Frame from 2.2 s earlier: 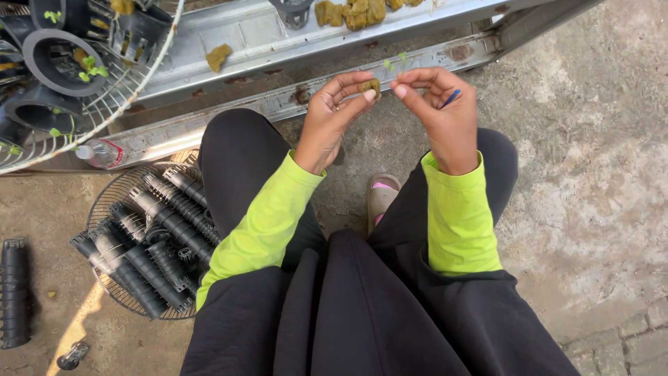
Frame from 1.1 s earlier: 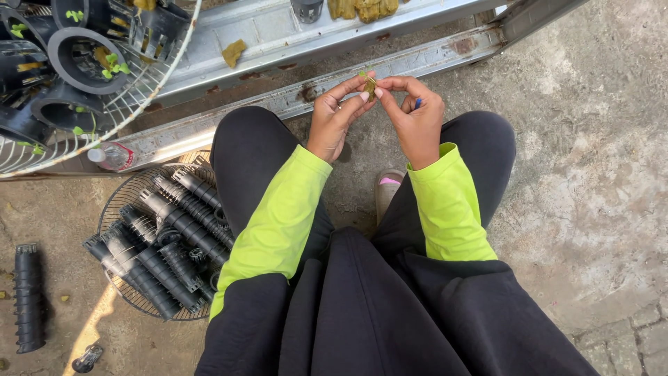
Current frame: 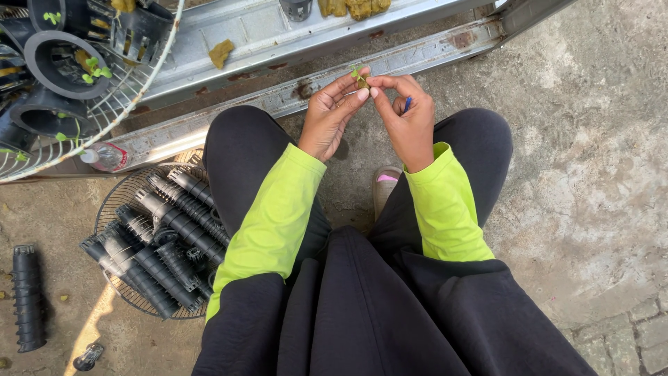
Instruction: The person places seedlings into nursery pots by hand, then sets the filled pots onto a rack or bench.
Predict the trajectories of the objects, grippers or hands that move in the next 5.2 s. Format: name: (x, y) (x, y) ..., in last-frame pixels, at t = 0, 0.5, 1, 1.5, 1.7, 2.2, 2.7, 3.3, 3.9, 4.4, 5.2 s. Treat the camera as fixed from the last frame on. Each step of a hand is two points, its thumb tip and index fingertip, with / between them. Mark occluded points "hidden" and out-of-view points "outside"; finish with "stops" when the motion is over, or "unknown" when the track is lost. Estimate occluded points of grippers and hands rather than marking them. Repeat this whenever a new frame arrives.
small green seedling: (358, 76) (354, 79) (351, 85) (344, 83) (341, 82) (345, 84) (358, 80) (378, 74) (375, 75) (381, 74) (353, 97)
olive rockwool plug: (364, 85) (362, 85) (363, 89) (362, 85) (360, 85) (363, 87) (367, 89) (377, 86) (378, 89) (388, 84) (367, 101)
black net pot: (296, 7) (296, 7) (296, 7) (296, 7) (296, 7) (296, 7) (296, 7) (296, 7) (296, 7) (360, 72) (327, 83)
thin blue tool: (407, 103) (407, 104) (406, 104) (407, 107) (404, 107) (406, 108) (412, 106) (422, 99) (420, 100) (428, 102) (407, 112)
left hand: (363, 95)/(365, 70) (362, 95)/(364, 72) (363, 95)/(362, 82) (356, 90)/(354, 80) (354, 89)/(351, 80) (359, 93)/(359, 78) (363, 98)/(367, 81) (369, 98)/(369, 83) (345, 73)/(335, 57) (353, 84)/(347, 79) (323, 83)/(331, 83)
right hand: (373, 92)/(371, 82) (374, 92)/(370, 83) (373, 94)/(373, 87) (370, 96)/(371, 89) (365, 99)/(369, 90) (368, 99)/(373, 83) (375, 99)/(376, 94) (382, 95)/(384, 85) (384, 93)/(390, 90) (391, 93)/(396, 86) (368, 107)/(373, 96)

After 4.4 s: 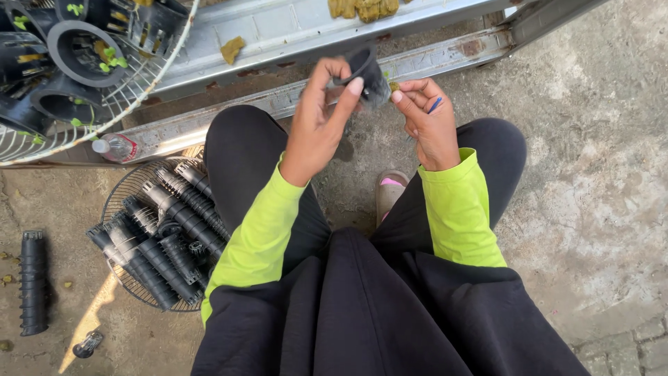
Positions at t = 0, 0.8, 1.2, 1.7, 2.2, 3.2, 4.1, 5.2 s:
small green seedling: (387, 77) (359, 100) (362, 105) (366, 98) (362, 97) hidden hidden hidden
olive rockwool plug: (395, 88) (373, 104) (378, 105) (382, 99) (377, 97) (374, 100) stops
black net pot: (365, 75) (335, 86) (336, 87) (344, 90) (348, 92) stops
thin blue tool: (434, 106) (413, 115) (414, 114) (417, 111) (413, 112) (412, 109) (407, 111) (405, 114)
left hand: (359, 87)/(353, 82) (330, 85)/(338, 85) (334, 88)/(338, 83) (345, 94)/(338, 73) (348, 95)/(344, 76) (352, 98)/(348, 78) (352, 99)/(348, 80) (351, 96)/(349, 83)
right hand: (397, 96)/(403, 90) (374, 110)/(379, 99) (376, 108)/(377, 98) (378, 104)/(383, 91) (374, 105)/(380, 92) (373, 103)/(376, 95) (372, 105)/(378, 97) (370, 109)/(375, 94)

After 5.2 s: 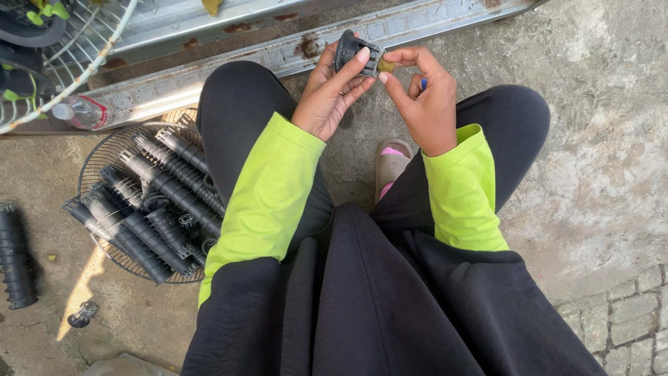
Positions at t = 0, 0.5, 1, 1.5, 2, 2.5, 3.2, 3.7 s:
black net pot: (357, 55) (356, 55) (356, 57) (358, 59) (365, 57) (367, 57) (391, 77) (410, 73)
left hand: (360, 58)/(358, 42) (359, 56)/(361, 43) (359, 59)/(360, 44) (361, 63)/(358, 42) (370, 69)/(357, 26) (374, 80)/(357, 24) (391, 95)/(401, 49) (400, 107)/(421, 52)
right hand: (382, 75)/(390, 58) (382, 73)/(391, 52) (383, 73)/(391, 57) (384, 74)/(392, 62) (393, 68)/(394, 61) (395, 66)/(395, 62) (413, 64)/(403, 52) (422, 54)/(405, 63)

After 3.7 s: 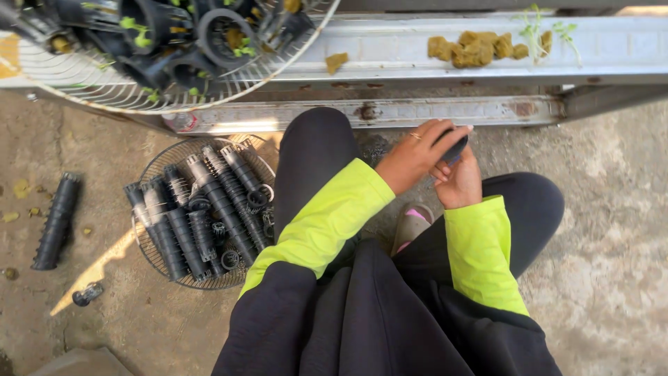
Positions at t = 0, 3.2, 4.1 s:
left hand: (440, 169)/(467, 130) (216, 187)/(197, 177) (252, 170)/(222, 152)
right hand: (462, 134)/(448, 138) (490, 102)/(483, 106) (467, 109)/(453, 111)

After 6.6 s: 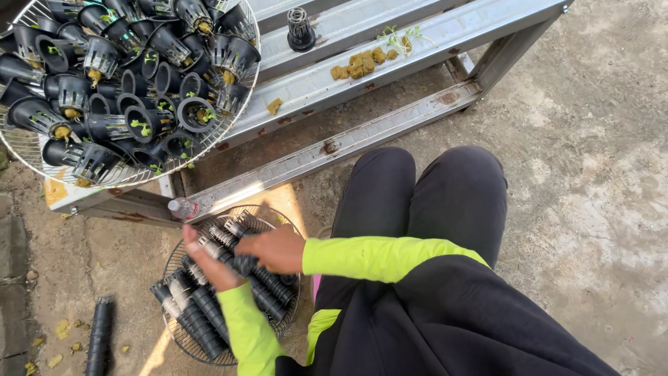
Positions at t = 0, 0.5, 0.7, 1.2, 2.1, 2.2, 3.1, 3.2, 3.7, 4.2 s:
thin blue tool: hidden hidden hidden hidden hidden hidden (484, 115) (522, 81) (520, 77) (522, 48)
short stack of black net pots: (244, 262) (254, 257) (258, 252) (264, 254) (270, 237) (271, 224) (466, 94) (502, 68) (484, 68) (464, 75)
olive rockwool piece: (273, 106) (273, 106) (273, 106) (273, 106) (273, 106) (273, 106) (273, 106) (273, 106) (273, 106) (308, 134)
left hand: (187, 246)/(197, 222) (210, 251)/(232, 217) (213, 258)/(233, 226) (220, 240)/(244, 210) (225, 234)/(250, 207) (226, 233)/(249, 209) (279, 203)/(278, 192) (298, 202)/(292, 189) (314, 152)/(313, 134) (295, 144)/(294, 134)
right hand: (266, 263)/(240, 253) (258, 273)/(252, 238) (264, 269)/(256, 236) (265, 261)/(261, 230) (268, 248)/(264, 214) (271, 239)/(271, 205) (441, 105)/(472, 78) (483, 80)/(526, 47) (486, 76)/(528, 41) (482, 41)/(489, 33)

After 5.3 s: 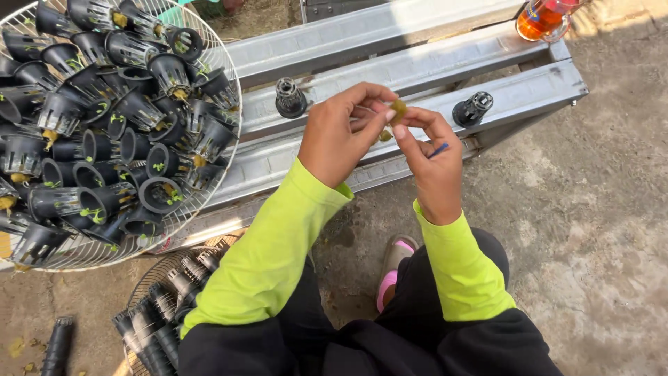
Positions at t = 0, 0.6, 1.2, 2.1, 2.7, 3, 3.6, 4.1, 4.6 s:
thin blue tool: (438, 150) (439, 152) (431, 151) (426, 152) (436, 138) (413, 145) (416, 145) (419, 146) (411, 144)
olive rockwool piece: (397, 111) (397, 130) (387, 142) (400, 136) (410, 129) (391, 151) (381, 145) (370, 144) (366, 141)
olive rockwool piece: (377, 134) (377, 134) (377, 134) (377, 134) (377, 134) (366, 134) (369, 123) (366, 122) (367, 118)
left hand: (390, 114)/(392, 98) (389, 140)/(385, 115) (382, 142)/(367, 105) (324, 159)/(324, 137) (332, 134)/(336, 117) (363, 136)/(368, 122) (368, 131)/(373, 103) (360, 130)/(361, 91) (363, 124)/(367, 104)
right hand: (398, 129)/(402, 112) (400, 138)/(402, 129) (394, 141)/(395, 136) (395, 134)/(399, 132) (408, 123)/(411, 120) (394, 139)/(397, 133) (387, 135)/(397, 128) (380, 140)/(381, 125) (376, 131)/(378, 125)

